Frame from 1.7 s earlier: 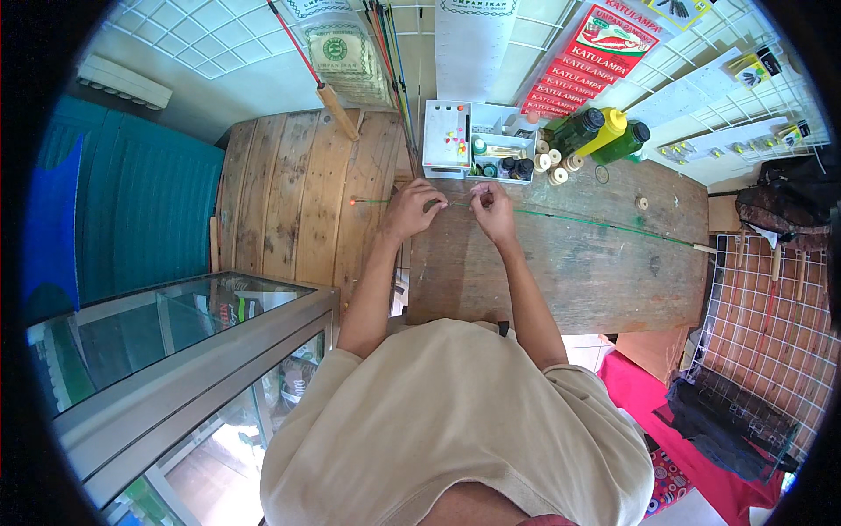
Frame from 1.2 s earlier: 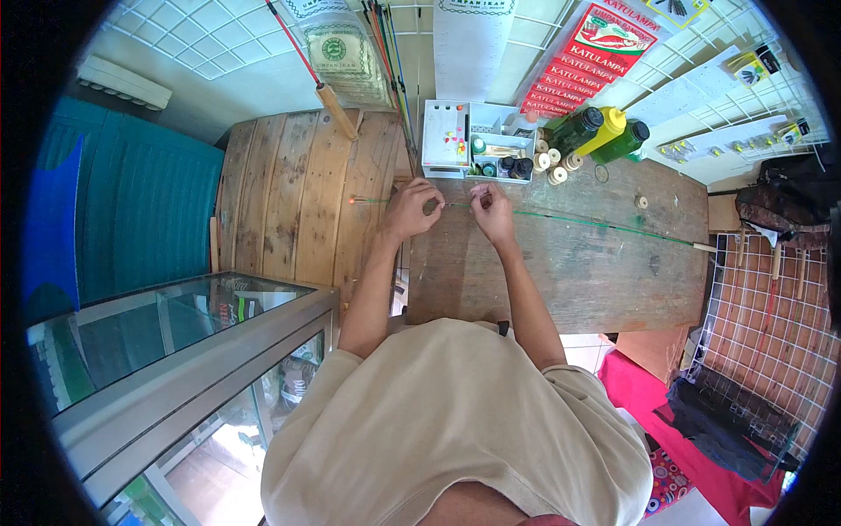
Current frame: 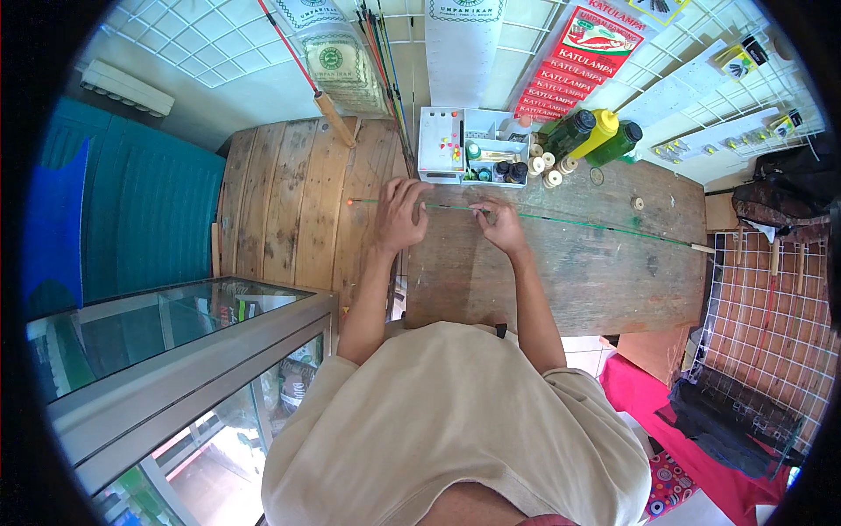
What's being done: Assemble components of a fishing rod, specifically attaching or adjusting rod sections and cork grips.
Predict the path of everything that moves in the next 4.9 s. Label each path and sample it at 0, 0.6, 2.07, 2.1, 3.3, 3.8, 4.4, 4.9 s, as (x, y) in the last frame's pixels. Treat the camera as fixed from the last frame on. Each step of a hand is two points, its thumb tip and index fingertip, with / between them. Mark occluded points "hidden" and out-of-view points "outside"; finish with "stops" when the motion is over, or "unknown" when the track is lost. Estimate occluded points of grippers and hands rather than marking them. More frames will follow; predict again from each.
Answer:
green fishing rod with pale wooden handle: (557, 220) (552, 215) (503, 200) (503, 198) (478, 211) (466, 212) (461, 218) (499, 221)
left hand: (426, 204)/(430, 188) (453, 206)/(450, 202) (434, 190)/(435, 184) (439, 189)/(440, 182) (464, 219)/(467, 210) (450, 215)/(452, 208) (514, 226)/(525, 210) (575, 233)/(581, 220)
right hand: (477, 213)/(472, 207) (473, 209)/(466, 199) (513, 213)/(505, 198) (515, 211)/(505, 197) (496, 219)/(494, 211) (513, 225)/(509, 211) (548, 230)/(546, 217) (614, 237)/(612, 227)

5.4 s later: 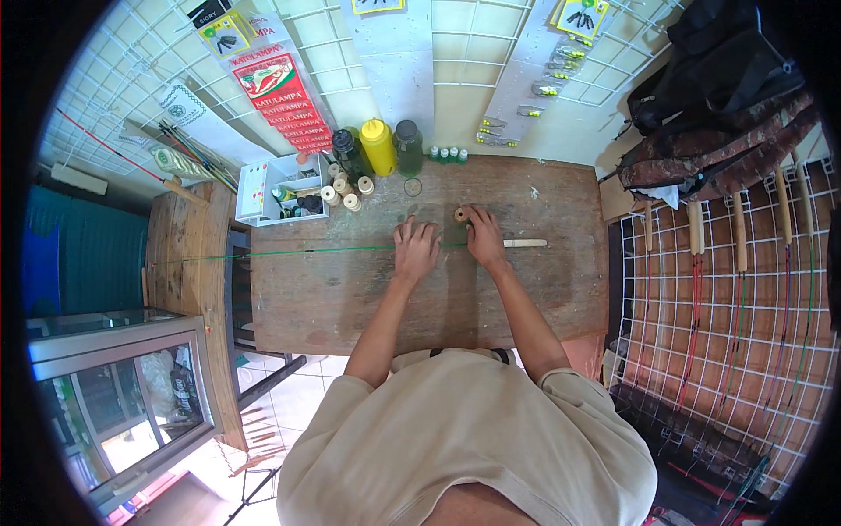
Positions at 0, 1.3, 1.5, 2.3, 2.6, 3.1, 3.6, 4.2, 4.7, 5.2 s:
green fishing rod with pale wooden handle: (322, 250) (346, 235) (349, 234) (352, 235) (350, 236) (353, 234) (355, 233) (356, 235) (356, 235) (355, 228)
small wooden thread spool: (461, 216) (501, 224) stops
left hand: (438, 241)/(434, 225) (456, 243)/(455, 230) (473, 243)/(473, 228) (469, 241)/(469, 228) (486, 245)/(491, 231) (491, 232)/(491, 218) (494, 235)/(497, 222) (490, 237)/(494, 219) (487, 248)/(489, 225) (486, 246)/(483, 236)
right hand: (470, 228)/(465, 206) (494, 230)/(492, 212) (497, 232)/(494, 216) (502, 223)/(498, 216) (499, 225)/(499, 216) (499, 229)/(498, 214) (495, 230)/(497, 219) stops

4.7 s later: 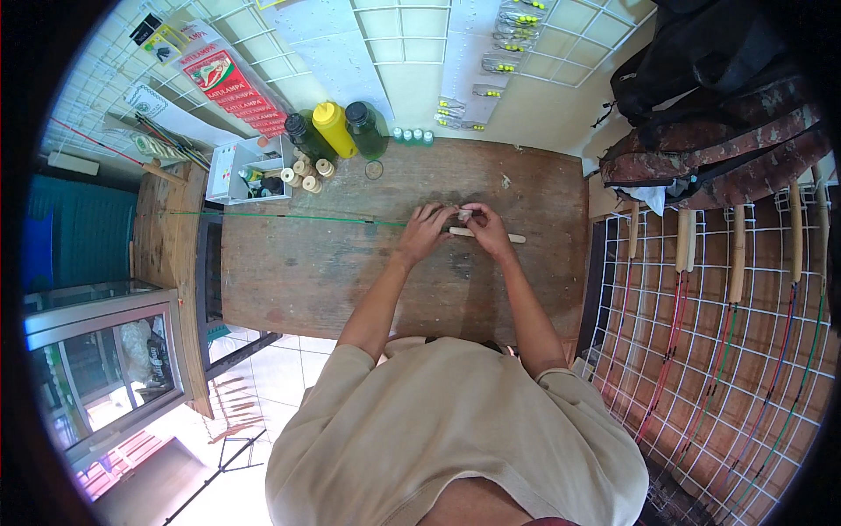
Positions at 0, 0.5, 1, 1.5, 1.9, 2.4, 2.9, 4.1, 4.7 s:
left hand: (451, 237)/(454, 212) (449, 235)/(447, 224) (448, 235)/(446, 223) (447, 232)/(445, 221) (444, 230)/(444, 218) (448, 234)/(451, 221) (441, 235)/(444, 222) (435, 233)/(436, 217) (411, 232)/(411, 216)
right hand: (464, 218)/(464, 208) (466, 220)/(462, 209) (464, 224)/(461, 213) (460, 233)/(460, 218) (462, 236)/(465, 221) (466, 237)/(466, 222) (466, 237)/(467, 222) (458, 239)/(458, 218) (446, 239)/(447, 214)

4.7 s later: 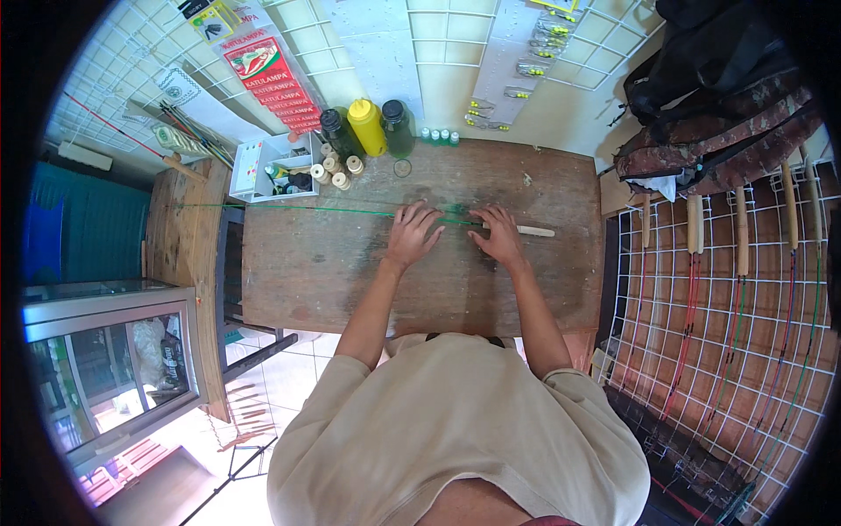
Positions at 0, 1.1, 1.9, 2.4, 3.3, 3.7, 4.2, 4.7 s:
left hand: (439, 229)/(440, 213) (389, 200)/(387, 194) (416, 204)/(414, 195) (455, 210)/(455, 205) (485, 235)/(485, 221) (478, 233)/(477, 223) (474, 233)/(474, 222) (482, 234)/(484, 218)
right hand: (472, 235)/(473, 212) (412, 216)/(412, 213) (427, 199)/(427, 195) (473, 216)/(469, 215) (497, 232)/(495, 211) (489, 236)/(491, 217) stops

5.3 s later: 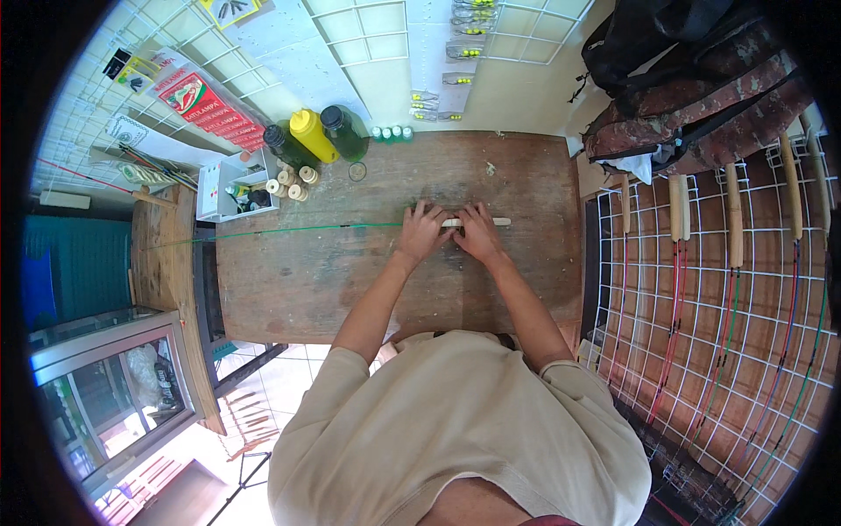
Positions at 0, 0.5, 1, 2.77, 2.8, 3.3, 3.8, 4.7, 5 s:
right hand: (455, 234)/(457, 214) (459, 235)/(460, 214) (459, 229)/(464, 204) (460, 226)/(463, 211) (460, 227)/(462, 212) (466, 224)/(460, 209) stops

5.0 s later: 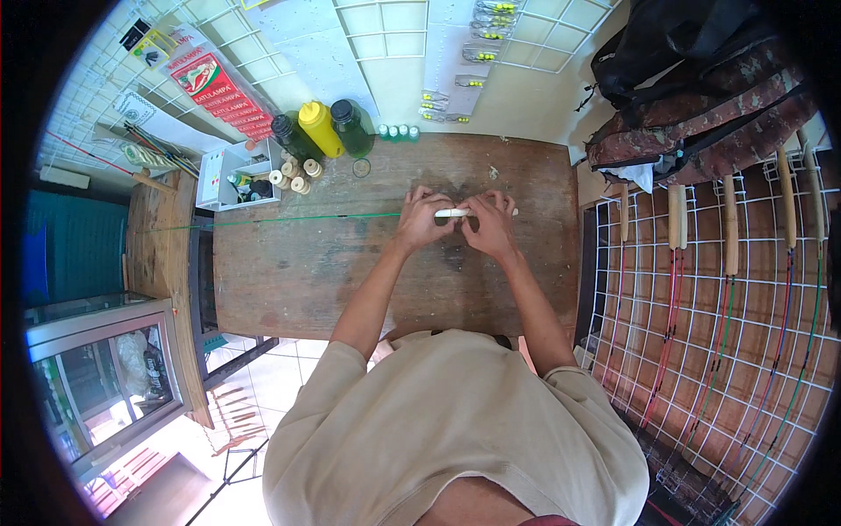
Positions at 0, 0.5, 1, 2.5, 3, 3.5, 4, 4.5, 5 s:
small wooden thread spool: hidden hidden hidden (461, 209) (457, 211) (452, 213) stops
left hand: (449, 225)/(450, 208) (455, 221)/(458, 204) (459, 216)/(461, 200) (453, 208)/(448, 196) (452, 216)/(451, 202) (443, 219)/(448, 203) (438, 232)/(442, 216) stops
right hand: (467, 224)/(462, 206) (467, 218)/(467, 205) (475, 216)/(475, 198) (462, 230)/(452, 224) (472, 221)/(464, 215) (459, 215)/(461, 203) (448, 229)/(449, 221) stops

